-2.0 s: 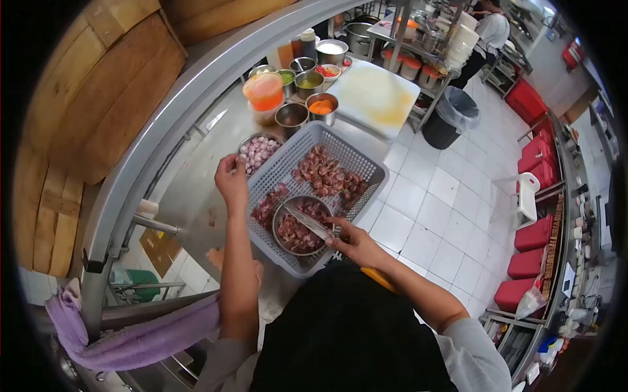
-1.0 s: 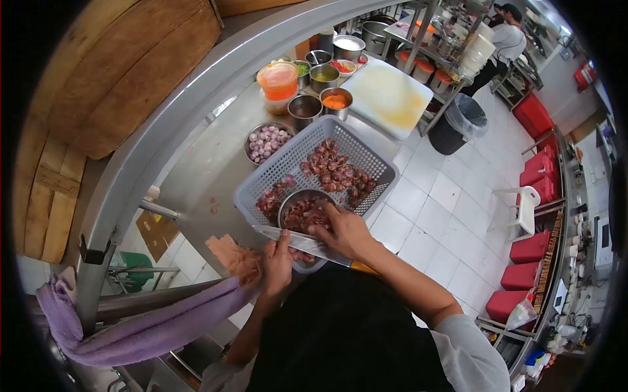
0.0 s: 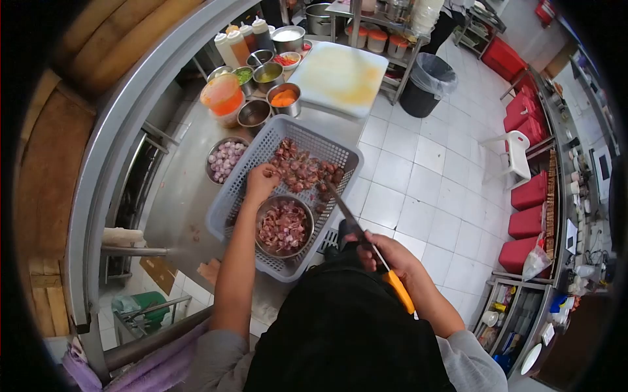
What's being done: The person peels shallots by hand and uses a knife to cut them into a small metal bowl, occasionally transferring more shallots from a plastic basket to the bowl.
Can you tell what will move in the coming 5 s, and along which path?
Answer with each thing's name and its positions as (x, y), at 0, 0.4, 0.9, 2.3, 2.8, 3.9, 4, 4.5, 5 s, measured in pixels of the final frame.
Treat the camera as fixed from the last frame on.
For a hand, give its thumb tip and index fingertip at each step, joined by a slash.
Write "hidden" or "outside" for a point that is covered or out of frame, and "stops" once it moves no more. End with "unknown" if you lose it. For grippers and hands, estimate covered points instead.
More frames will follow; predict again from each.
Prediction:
knife with orange handle: (367, 243) (353, 240) (353, 239) (345, 249) (295, 251) (293, 257) (293, 256) (310, 251) (312, 242)
small shallot: hidden hidden hidden (235, 215) hidden (285, 247) (287, 248) (281, 242) (271, 245)
left hand: (276, 174)/(274, 171) (261, 176)/(254, 173) (262, 176)/(260, 178) (235, 211)/(235, 202) (271, 243)/(266, 222) (280, 256)/(274, 241) (284, 258)/(277, 243) (274, 246)/(274, 230) (263, 248)/(264, 237)
right hand: (367, 231)/(349, 240) (349, 233)/(333, 242) (350, 231)/(335, 241) (323, 230)/(316, 233) (292, 265)/(285, 226) (292, 273)/(292, 244) (290, 268)/(293, 241) (293, 239)/(292, 235) (293, 226)/(293, 223)

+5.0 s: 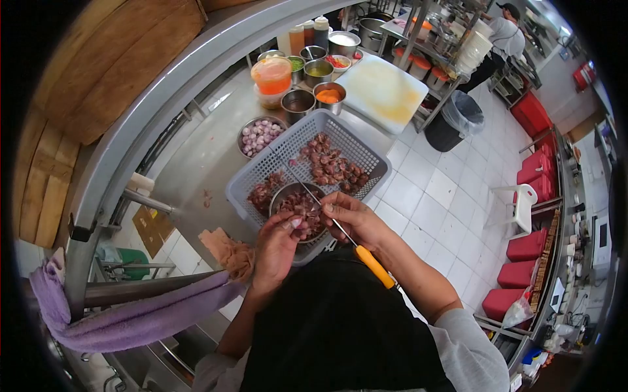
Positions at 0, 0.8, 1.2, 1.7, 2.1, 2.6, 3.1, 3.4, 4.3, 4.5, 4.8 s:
knife with orange handle: (339, 226) (318, 229) (315, 229) (330, 226) (326, 232) (330, 232) (310, 236) (310, 236) (338, 227) (336, 227) (333, 237)
small shallot: (296, 221) hidden hidden (300, 216) (296, 219) (283, 214) hidden hidden (295, 219) stops
left hand: (289, 222)/(291, 212) (293, 219)/(292, 206) (293, 222)/(290, 210) (293, 221)/(296, 207) (293, 223)/(294, 210) (278, 221)/(279, 205) (283, 227)/(277, 213) (285, 230)/(279, 214) (292, 227)/(288, 214) stops
right hand: (327, 207)/(325, 205) (311, 238)/(310, 209) (310, 238)/(311, 214) (322, 213)/(317, 214) (315, 215)/(313, 215) (316, 215)/(316, 214) (306, 246)/(300, 219) (307, 246)/(301, 220) (330, 214)/(316, 206) (328, 213)/(314, 206) (324, 226)/(312, 209)

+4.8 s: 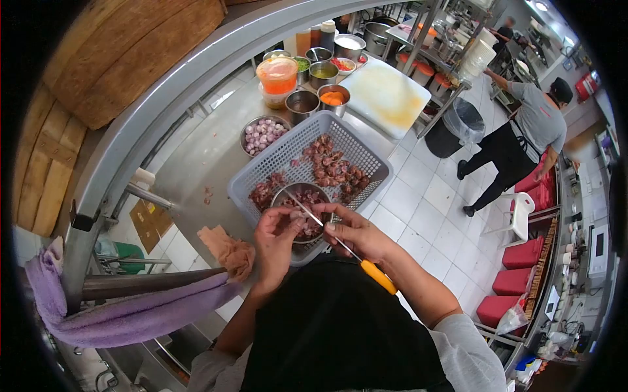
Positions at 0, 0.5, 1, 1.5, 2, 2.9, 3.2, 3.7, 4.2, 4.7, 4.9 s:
knife with orange handle: (336, 238) (333, 240) (335, 239) (340, 229) (358, 240) (389, 250) (390, 249) (341, 222) (340, 223) (348, 223) (345, 220)
small shallot: (296, 218) (299, 219) (300, 218) (275, 214) (246, 150) hidden hidden hidden hidden hidden hidden
small shallot: hidden hidden hidden hidden hidden (331, 155) (325, 152) (325, 173) (325, 207) (320, 208) (317, 207)
left hand: (301, 220)/(292, 212) (300, 227)/(291, 214) (297, 224)/(294, 210) (271, 216)/(275, 208) (250, 148)/(244, 147) (329, 159)/(331, 154) (329, 157)/(326, 151) (323, 209)/(324, 197) (320, 212)/(321, 200) (316, 212)/(319, 197) (312, 211)/(313, 197)
right hand: (327, 226)/(316, 210) (325, 229)/(312, 216) (329, 227)/(313, 217) (334, 215)/(321, 207) (347, 218)/(337, 210) (393, 238)/(380, 234) (393, 237)/(380, 232) (336, 228)/(339, 201) (333, 227)/(336, 203) (345, 206)/(340, 205) (343, 203)/(338, 205)

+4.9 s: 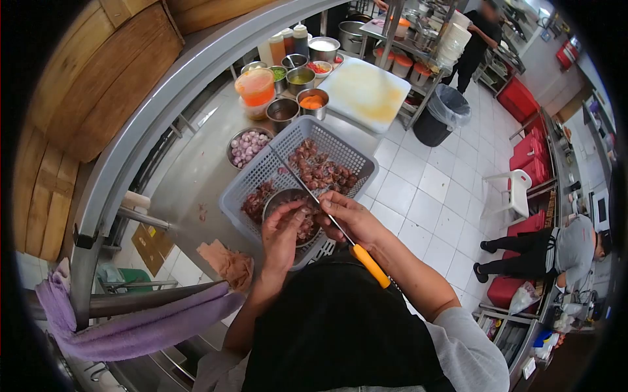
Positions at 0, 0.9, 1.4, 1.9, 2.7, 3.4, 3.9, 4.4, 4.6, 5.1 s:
knife with orange handle: (331, 220) (326, 225) (309, 230) (307, 231) (321, 233) (307, 233) (304, 235) (306, 236) (316, 238) (322, 231)
small shallot: (303, 210) (286, 217) hidden hidden (294, 221) hidden hidden hidden (286, 225) (286, 220)
left hand: (299, 214)/(298, 201) (284, 219)/(282, 210) (285, 221)/(284, 206) (285, 223)/(284, 211) (293, 223)/(289, 210) (278, 226)/(276, 213) (278, 232)/(278, 216) (280, 229)/(282, 214) (281, 228)/(284, 213) (282, 225)/(280, 210)
right hand: (326, 203)/(322, 205) (318, 210)/(307, 205) (304, 235)/(299, 207) (302, 239)/(300, 216) (310, 217)/(308, 219) (301, 238)/(294, 216) (300, 241)/(292, 218) (303, 239)/(292, 218) (309, 230)/(295, 219) (313, 224)/(301, 211)

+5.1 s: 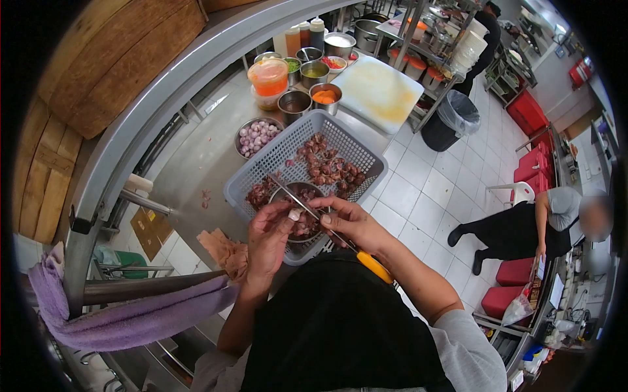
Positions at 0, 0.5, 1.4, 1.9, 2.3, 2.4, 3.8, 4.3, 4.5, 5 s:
knife with orange handle: (331, 227) (318, 232) (326, 231) (332, 232) (333, 232) (333, 233) (351, 241) (378, 238) (382, 241) (389, 252)
small shallot: (294, 214) (295, 214) (296, 215) (300, 213) (301, 213) (302, 215) (238, 128) hidden hidden hidden
left hand: (290, 218)/(289, 203) (290, 223)/(287, 206) (289, 220)/(291, 208) (294, 217)/(298, 208) (295, 217)/(298, 206) (297, 219)/(299, 209) (236, 125)/(237, 125) (271, 188)/(272, 174) (301, 176)/(304, 161) (312, 159)/(311, 151)
right hand: (323, 220)/(311, 205) (314, 236)/(305, 211) (322, 226)/(309, 207) (325, 222)/(309, 208) (325, 220)/(310, 208) (325, 218)/(310, 208) (339, 223)/(330, 219) (374, 220)/(362, 215) (381, 222)/(369, 217) (390, 237)/(378, 231)

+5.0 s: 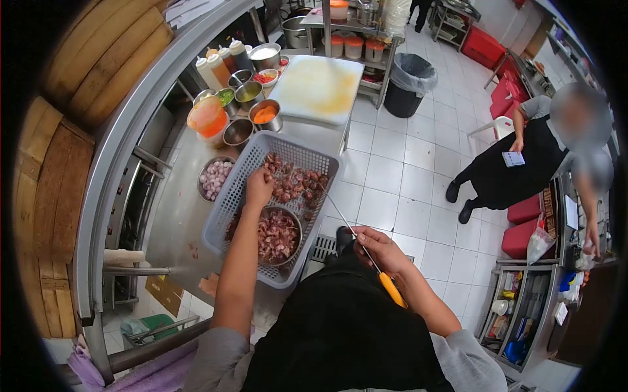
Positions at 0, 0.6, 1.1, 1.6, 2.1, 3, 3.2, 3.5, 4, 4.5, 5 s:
knife with orange handle: (364, 250) (292, 249) (281, 257) (283, 263) (277, 262) (290, 251) (289, 228) (284, 219) (261, 248) (258, 246) (280, 240)
small shallot: (269, 174) (270, 200) (273, 238) (272, 246) (268, 246) (262, 241) (248, 239) (235, 236) (242, 237) (249, 238) (257, 239)
left hand: (272, 181)/(267, 173) (268, 238)/(266, 221) (262, 252)/(257, 235) (263, 257)/(252, 242) (259, 260)/(256, 245) (262, 246)/(257, 231) (246, 245)/(245, 230) (232, 244)/(228, 230) (239, 244)/(233, 230) (246, 245)/(240, 232) (255, 245)/(252, 231)
right hand: (359, 235)/(347, 232) (288, 260)/(282, 227) (280, 270)/(273, 231) (283, 277)/(275, 237) (275, 276)/(272, 243) (271, 234)/(276, 236) (273, 212)/(279, 216) (263, 208)/(267, 202) (256, 256)/(250, 228) (256, 254)/(254, 234) (267, 227)/(270, 232)

